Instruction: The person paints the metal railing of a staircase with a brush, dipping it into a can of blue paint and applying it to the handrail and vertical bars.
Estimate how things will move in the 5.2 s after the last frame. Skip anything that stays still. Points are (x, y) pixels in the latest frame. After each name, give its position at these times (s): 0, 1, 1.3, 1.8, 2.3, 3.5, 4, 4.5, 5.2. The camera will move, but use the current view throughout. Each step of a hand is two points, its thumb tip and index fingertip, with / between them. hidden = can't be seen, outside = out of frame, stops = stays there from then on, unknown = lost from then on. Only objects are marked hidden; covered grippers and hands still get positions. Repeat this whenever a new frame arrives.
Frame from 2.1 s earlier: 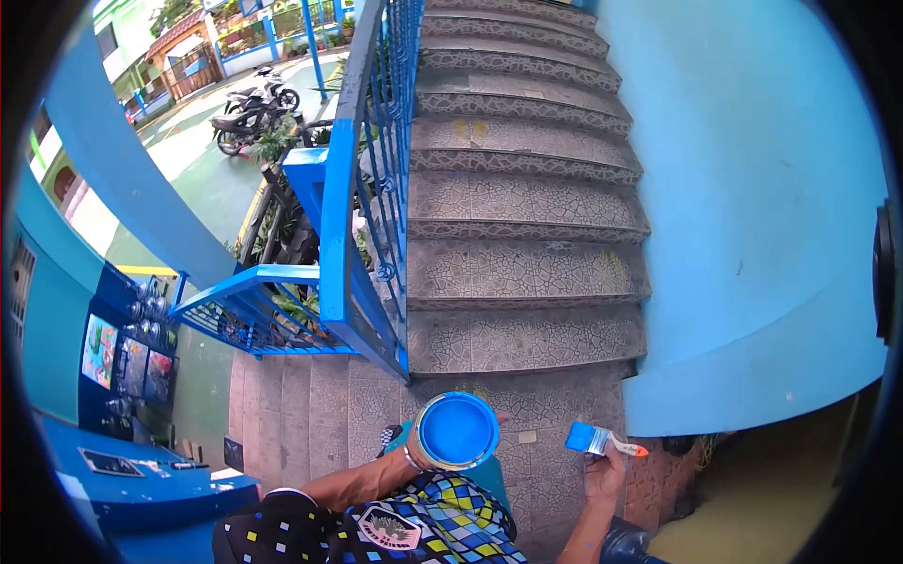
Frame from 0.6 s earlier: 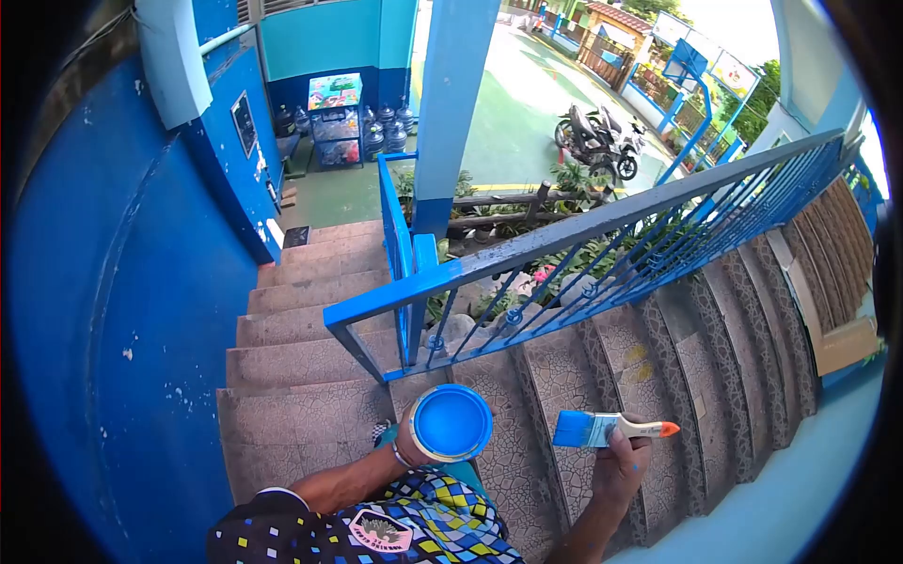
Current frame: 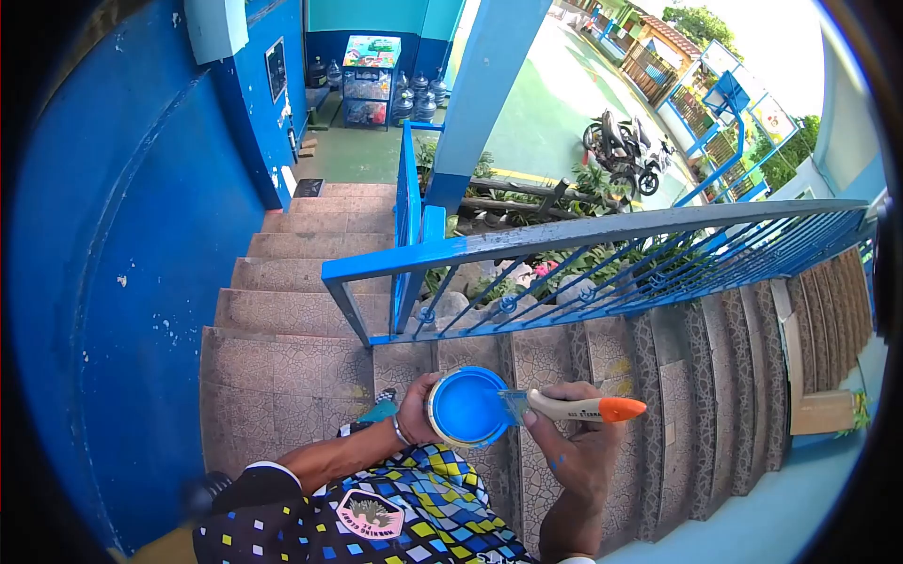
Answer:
can of blue paint: (467, 407) (475, 373) (476, 375) (461, 374) (463, 347) (465, 341) (471, 344) (460, 345) (472, 341)
paintbrush with orange-tipped handle: (556, 407) (556, 348) (582, 359) (634, 314) (546, 211) (700, 191) (503, 223) (464, 220) (516, 201)
left hand: (433, 372)/(478, 378) (437, 334)/(477, 345) (438, 339)/(476, 348) (429, 344)/(467, 349) (436, 307)/(468, 323) (441, 301)/(469, 320) (458, 308)/(480, 327) (456, 306)/(479, 323) (454, 304)/(477, 319)
right hand: (527, 414)/(542, 391) (530, 355)/(543, 338) (556, 362)/(572, 345) (629, 309)/(639, 297) (553, 220)/(554, 196) (685, 193)/(694, 186) (491, 228)/(499, 206) (476, 230)/(468, 205) (521, 208)/(519, 186)

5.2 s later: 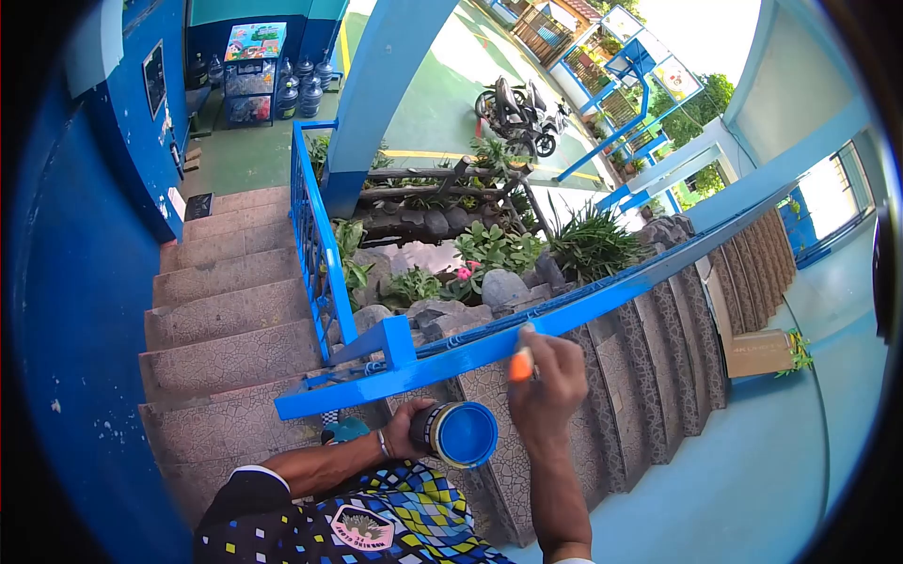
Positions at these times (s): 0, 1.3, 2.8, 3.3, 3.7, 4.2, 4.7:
can of blue paint: (459, 433) (457, 435) (455, 436) (463, 433) (479, 426) (491, 423) (501, 419)
paintbrush with orange-tipped handle: (525, 348) (514, 347) (651, 308) (591, 332) (686, 289) (595, 404) (577, 414)
left hand: (428, 399)/(456, 408) (428, 399)/(455, 412) (427, 400)/(454, 414) (439, 400)/(467, 410) (457, 393)/(484, 404) (470, 387)/(499, 402) (479, 386)/(508, 400)
right hand: (529, 352)/(529, 333) (487, 352)/(503, 335) (635, 309)/(647, 297) (579, 335)/(591, 318) (676, 291)/(687, 282) (573, 409)/(585, 392) (557, 416)/(566, 404)

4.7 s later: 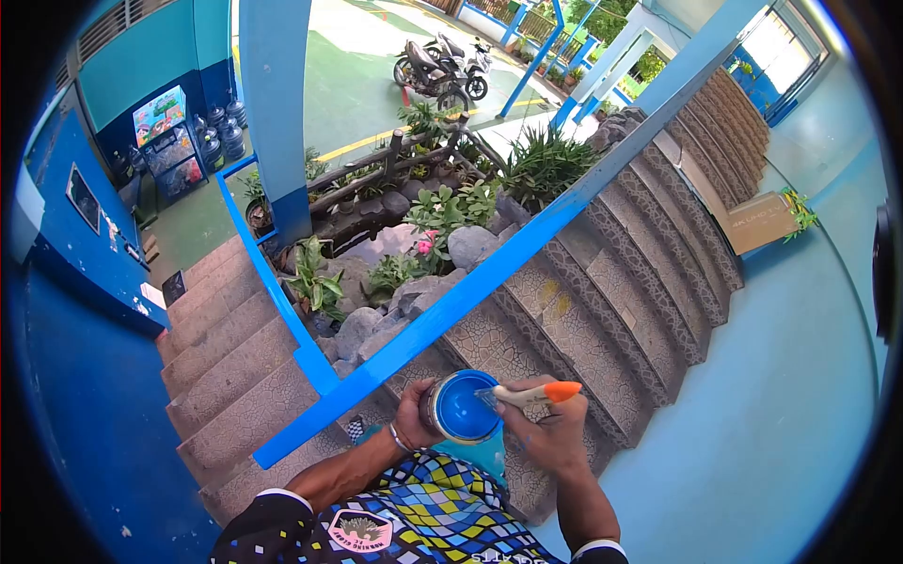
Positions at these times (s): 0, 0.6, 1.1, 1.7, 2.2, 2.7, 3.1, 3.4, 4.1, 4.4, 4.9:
can of blue paint: (464, 406) (473, 404) (477, 391) (479, 383) (538, 356) (584, 320) (590, 302) (592, 303) (597, 310) (591, 317) (588, 321)
paintbrush with orange-tipped handle: (522, 396) (602, 364) (636, 164) (573, 226) (656, 134) (684, 109) (654, 143) (696, 105) (709, 96) (639, 139) (504, 267)
left hand: (428, 378)/(466, 383) (438, 376)/(472, 379) (442, 368)/(475, 368) (443, 359)/(477, 360) (503, 336)/(532, 330) (542, 300)/(573, 294) (552, 277)/(579, 278) (551, 277)/(579, 280) (555, 288)/(584, 288) (551, 297)/(577, 296) unknown
right hand: (497, 405)/(503, 389) (598, 360)/(608, 345) (634, 159)/(639, 149) (562, 232)/(568, 207) (656, 143)/(656, 126) (677, 112)/(677, 107) (655, 138)/(654, 127) (688, 103)/(689, 98) (698, 97)/(700, 90) (641, 142)/(636, 123) (517, 276)/(512, 255)

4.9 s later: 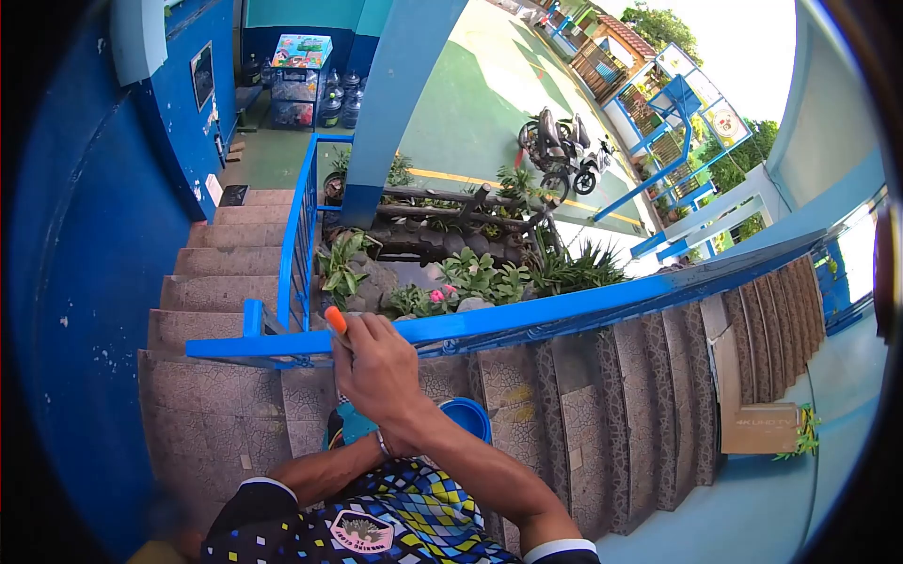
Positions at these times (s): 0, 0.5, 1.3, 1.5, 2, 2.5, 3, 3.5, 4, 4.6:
can of blue paint: (461, 428) (458, 430) (451, 429) (450, 428) (454, 431) (467, 422) (485, 408) (508, 406) (518, 405) (542, 394)
paintbrush with orange-tipped handle: (339, 327) (483, 285) (378, 275) (359, 302) (667, 272) (537, 326) (740, 278) (612, 391) (601, 392) (623, 391)
right hand: (347, 339)/(349, 323) (478, 293)/(484, 276) (368, 291)/(376, 272) (354, 315)/(366, 295) (652, 274)/(665, 268) (537, 333)/(545, 309) (730, 280)/(736, 272) (598, 392)/(606, 377) (581, 394)/(592, 380) (629, 389)/(628, 380)

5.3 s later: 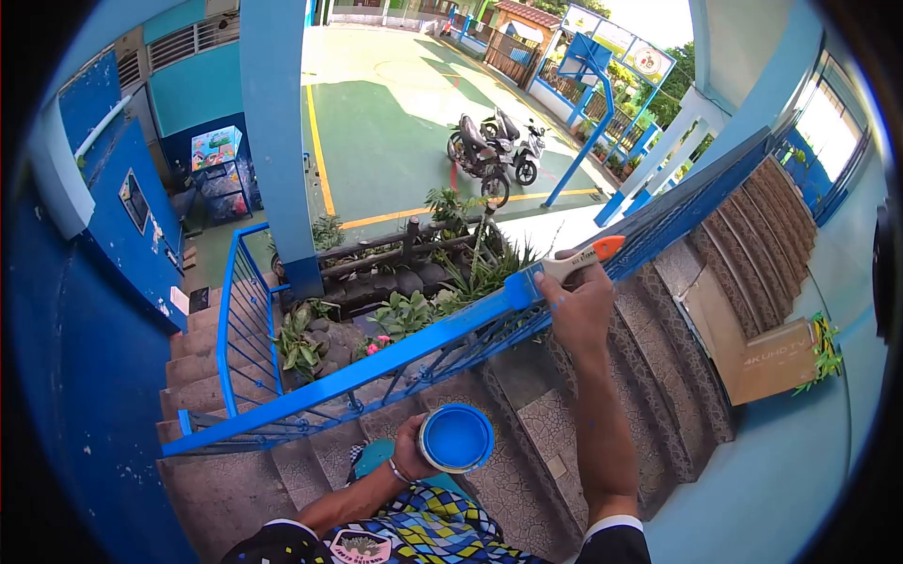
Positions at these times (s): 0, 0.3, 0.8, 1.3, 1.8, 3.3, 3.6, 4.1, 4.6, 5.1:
can of blue paint: (454, 439) (473, 425) (485, 410) (486, 406) (483, 405) (476, 411) (461, 409) (473, 402) (481, 396) (465, 402)
paintbrush with orange-tipped handle: (559, 271) (597, 239) (637, 226) (546, 283) (658, 192) (561, 240) (449, 338) (496, 296) (511, 272) (444, 306)
left hand: (420, 415)/(451, 413) (435, 400)/(468, 399) (451, 384)/(480, 386) (456, 383)/(487, 385) (451, 379)/(481, 382) (444, 385)/(472, 389) (445, 379)/(474, 384) (442, 375)/(470, 380) (454, 370)/(480, 377) (456, 368)/(480, 375)
right hand: (545, 274)/(560, 257) (592, 249)/(590, 231) (621, 230)/(628, 218) (542, 276)/(545, 258) (651, 199)/(653, 185) (538, 252)/(543, 234) (457, 330)/(450, 311) (503, 295)/(496, 274) (496, 278)/(505, 258) (460, 310)/(447, 287)

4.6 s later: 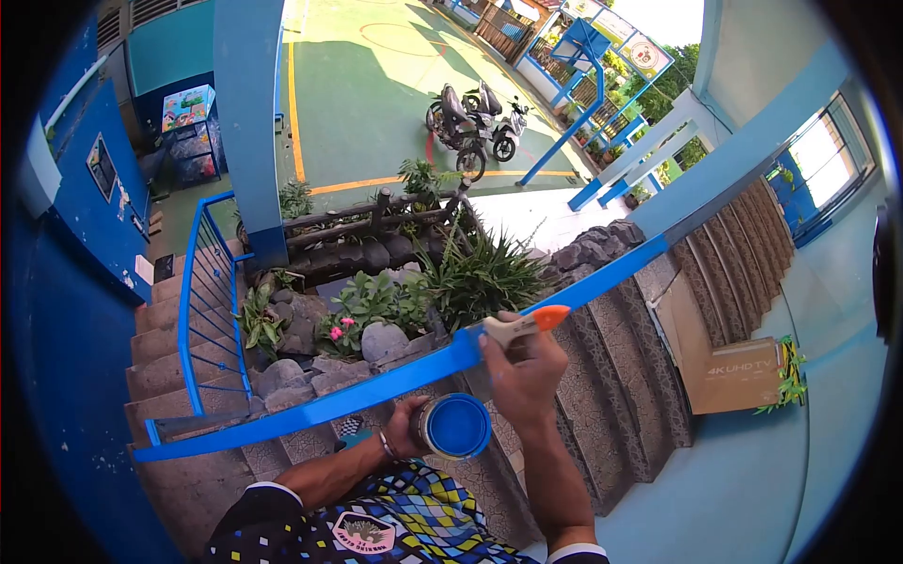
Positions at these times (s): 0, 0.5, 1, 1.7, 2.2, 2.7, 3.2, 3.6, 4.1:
can of blue paint: (454, 426) (437, 429) (458, 425) (484, 416) (504, 409) (533, 399) (605, 375) (621, 359) (643, 338)
paintbrush with orange-tipped handle: (505, 333) (425, 369) (350, 401) (676, 243) (713, 221) (735, 220) (735, 198) (726, 208) (736, 212)
left hand: (426, 398)/(454, 405) (428, 394)/(454, 401) (425, 395)/(453, 403) (458, 385)/(487, 393) (479, 378)/(507, 385) (516, 369)/(541, 377) (579, 345)/(610, 350) (599, 331)/(621, 336) (625, 309)/(644, 317)
right hand: (487, 337)/(500, 315) (444, 371)/(431, 349) (351, 414)/(350, 391) (670, 248)/(677, 239) (706, 223)/(712, 216) (723, 216)/(730, 214) (729, 201)/(730, 197) (726, 208)/(726, 200) (733, 209)/(739, 204)

